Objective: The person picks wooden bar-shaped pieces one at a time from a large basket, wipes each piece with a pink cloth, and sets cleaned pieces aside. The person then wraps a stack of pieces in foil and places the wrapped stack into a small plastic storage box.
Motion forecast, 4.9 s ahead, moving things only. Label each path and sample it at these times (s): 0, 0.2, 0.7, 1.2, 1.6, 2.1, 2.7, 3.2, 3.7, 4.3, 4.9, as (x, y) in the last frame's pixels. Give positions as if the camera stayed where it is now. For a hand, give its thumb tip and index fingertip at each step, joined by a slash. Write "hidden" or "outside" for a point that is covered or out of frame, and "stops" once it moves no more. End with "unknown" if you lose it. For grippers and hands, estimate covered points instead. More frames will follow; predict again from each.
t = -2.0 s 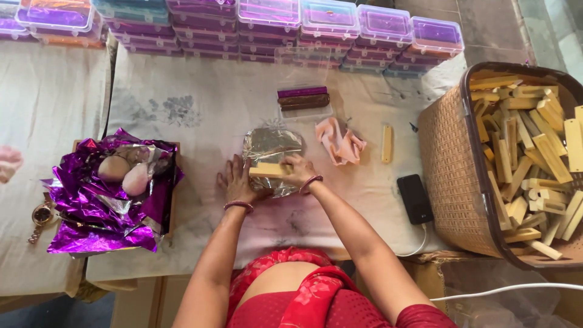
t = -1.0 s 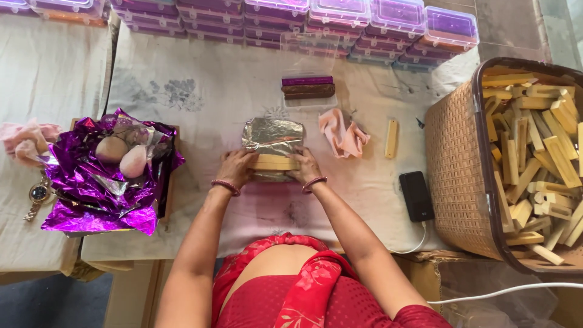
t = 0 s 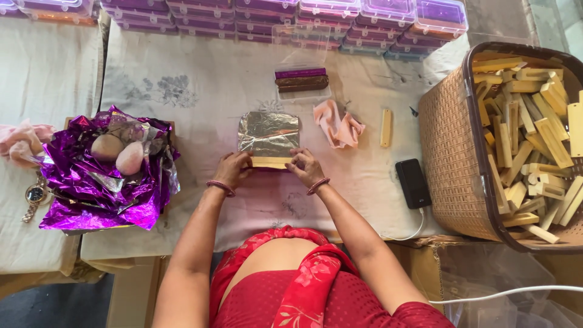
left hand: (252, 172)/(249, 162) (252, 168)/(249, 164) (254, 164)/(250, 161) (253, 165)/(250, 162) (254, 163)/(250, 157) (256, 163)/(255, 156) (265, 161)/(257, 153) (260, 164)/(261, 152) (259, 163)/(258, 147) (271, 160)/(261, 128) (262, 164)/(256, 137)
right hand: (287, 165)/(293, 165) (286, 167)/(292, 165) (289, 161)/(294, 161) (285, 167)/(292, 157) (286, 166)/(292, 157) (276, 171)/(273, 160) (278, 158)/(268, 152) (284, 142)/(282, 137) (279, 159)/(271, 148) (277, 149)/(270, 140) (266, 154)/(262, 143)

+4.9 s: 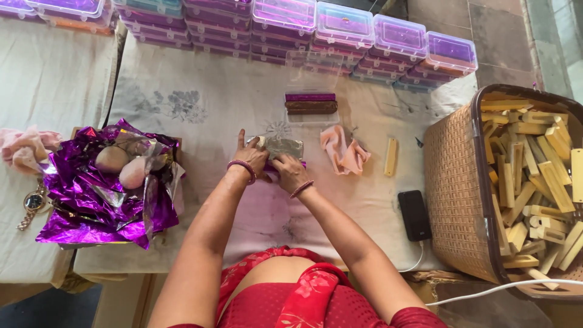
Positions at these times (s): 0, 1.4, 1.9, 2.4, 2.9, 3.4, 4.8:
purple and silver foil sheet: (279, 155) (276, 157) (276, 159) (271, 160) (279, 168) (279, 171) (285, 178)
left hand: (269, 183)/(264, 155) (265, 164)/(266, 161) (265, 166)/(266, 161) (265, 163)/(253, 141) (271, 174)/(262, 163) (269, 174)/(264, 166) (280, 184)/(284, 170)
right hand: (274, 174)/(270, 163) (282, 169)/(284, 146) (282, 170)/(286, 156) (281, 169)/(283, 158) (291, 176)/(290, 165) (290, 175)/(290, 165) (296, 181)/(291, 170)

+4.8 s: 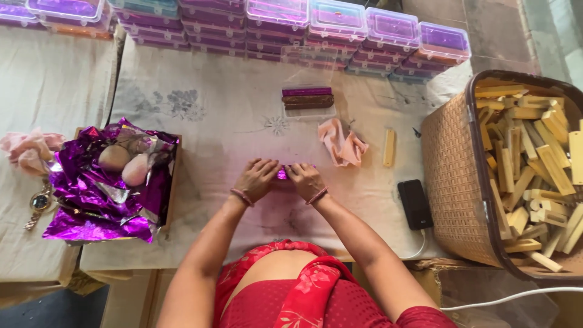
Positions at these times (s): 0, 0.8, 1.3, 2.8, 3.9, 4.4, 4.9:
left hand: (277, 180)/(280, 165) (276, 174)/(279, 170) (276, 174)/(278, 168) (275, 175)/(279, 168) (258, 184)/(250, 160) (273, 181)/(274, 167) (272, 171)/(272, 170)
right hand: (293, 176)/(287, 166) (333, 147)/(344, 132) (301, 177)/(300, 177) (294, 175)/(289, 166) (294, 176)/(291, 172) (297, 171)/(292, 171) (293, 171)/(292, 168)

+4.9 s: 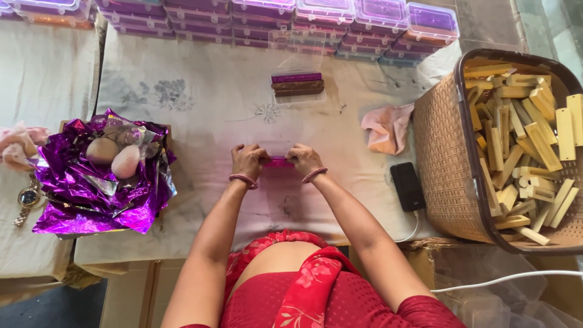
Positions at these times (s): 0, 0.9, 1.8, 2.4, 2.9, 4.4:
purple and silver foil sheet: (277, 161) (276, 158) (291, 143) (304, 93) (302, 95) (302, 101)
left hand: (268, 160)/(267, 158) (267, 156)/(266, 154) (275, 146)/(282, 138) (291, 94)/(296, 85) (288, 96)/(294, 88) (291, 112)/(293, 96)
right hand: (289, 159)/(288, 156) (293, 161)/(287, 154) (305, 147)/(303, 138) (320, 97)/(316, 85) (318, 94)/(313, 88) (306, 76)/(306, 47)

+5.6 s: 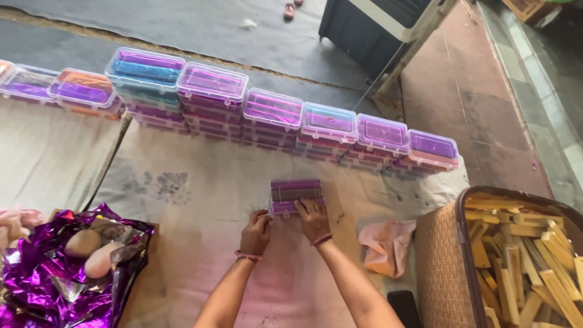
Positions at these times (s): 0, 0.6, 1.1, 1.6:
purple and silver foil sheet: (293, 208) (266, 215) (210, 201) (156, 172)
small clear plastic box with lid: (297, 197) (273, 208) (212, 191) (158, 163)
left hand: (268, 222)/(270, 218) (265, 220)/(246, 214) (195, 194)/(171, 201) (140, 167)/(117, 177)
right hand: (304, 212)/(298, 202) (273, 225)/(271, 218) (264, 255)/(268, 231) (268, 249)/(273, 234)

